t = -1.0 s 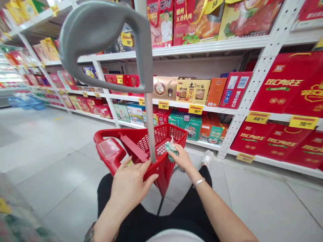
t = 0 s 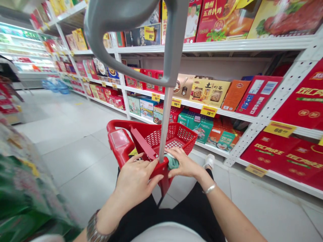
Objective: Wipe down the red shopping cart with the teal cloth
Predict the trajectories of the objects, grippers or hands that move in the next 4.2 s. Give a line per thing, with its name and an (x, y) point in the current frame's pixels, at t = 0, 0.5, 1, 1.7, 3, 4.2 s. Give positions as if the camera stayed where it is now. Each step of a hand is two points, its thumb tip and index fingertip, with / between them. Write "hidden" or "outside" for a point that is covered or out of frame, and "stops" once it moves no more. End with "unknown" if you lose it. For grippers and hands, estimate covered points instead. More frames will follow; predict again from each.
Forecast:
red shopping cart: (155, 147) (158, 151) (160, 147) (162, 148) (169, 150) (165, 145)
teal cloth: (172, 161) (192, 148) (170, 163) (191, 151) (202, 182) (180, 176)
left hand: (160, 172)/(160, 162) (159, 182)/(159, 171) (161, 176)/(159, 165) (131, 147)/(135, 143) (163, 152)/(162, 154) (160, 165)/(160, 162)
right hand: (165, 173)/(162, 151) (196, 151)/(189, 149) (175, 171)/(165, 159) (196, 154)/(191, 150) (210, 189)/(198, 180) (189, 177)/(180, 175)

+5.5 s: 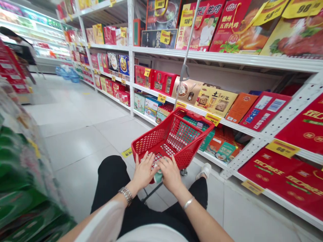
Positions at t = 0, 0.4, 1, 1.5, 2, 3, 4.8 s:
red shopping cart: (173, 143) (172, 149) (170, 149) (176, 156) (171, 149) (158, 141) (171, 140)
teal cloth: (158, 176) (200, 147) (171, 162) (207, 171) (222, 161) (169, 146) (187, 149)
left hand: (158, 165)/(157, 157) (148, 162)/(148, 167) (154, 155)/(154, 154) (153, 151)/(154, 154) (159, 145)/(160, 141) (150, 157)/(153, 155) (168, 153)/(168, 150)
right hand: (163, 171)/(156, 164) (204, 147)/(196, 144) (180, 162)/(173, 155) (214, 173)/(204, 163) (226, 159)/(220, 153) (169, 148)/(167, 146) (190, 143)/(188, 139)

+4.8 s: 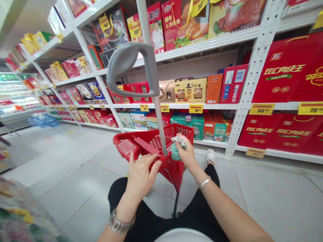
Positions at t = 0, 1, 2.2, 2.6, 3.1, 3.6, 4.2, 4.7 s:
red shopping cart: (157, 147) (157, 153) (152, 151) (155, 153) (159, 152) (160, 154) (156, 154) (154, 153)
teal cloth: (176, 149) (195, 147) (190, 150) (182, 168) (151, 173) (178, 195) (186, 178) (176, 180)
left hand: (157, 160)/(159, 157) (126, 154)/(128, 156) (130, 155)/(128, 147) (155, 152)/(151, 148) (147, 151)/(148, 148) (157, 157)/(156, 155) (152, 168)/(152, 163) (155, 167)/(152, 163)
right hand: (176, 141)/(175, 138) (192, 145)/(194, 148) (190, 150)/(191, 151) (186, 167)/(185, 167) (154, 175)/(156, 169) (182, 191)/(176, 190) (186, 174)/(178, 173) (180, 172)/(176, 175)

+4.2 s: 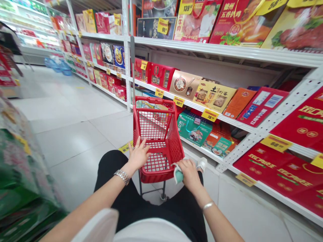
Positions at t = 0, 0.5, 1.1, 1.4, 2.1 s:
red shopping cart: (157, 141) (156, 140) (164, 137) (171, 139) (174, 140)
teal cloth: (178, 175) (168, 172) (154, 169) (169, 161) (169, 159)
right hand: (180, 171)/(172, 167) (174, 167)/(169, 167) (158, 167)/(153, 162) (169, 162)/(165, 157) (170, 158)/(168, 156)

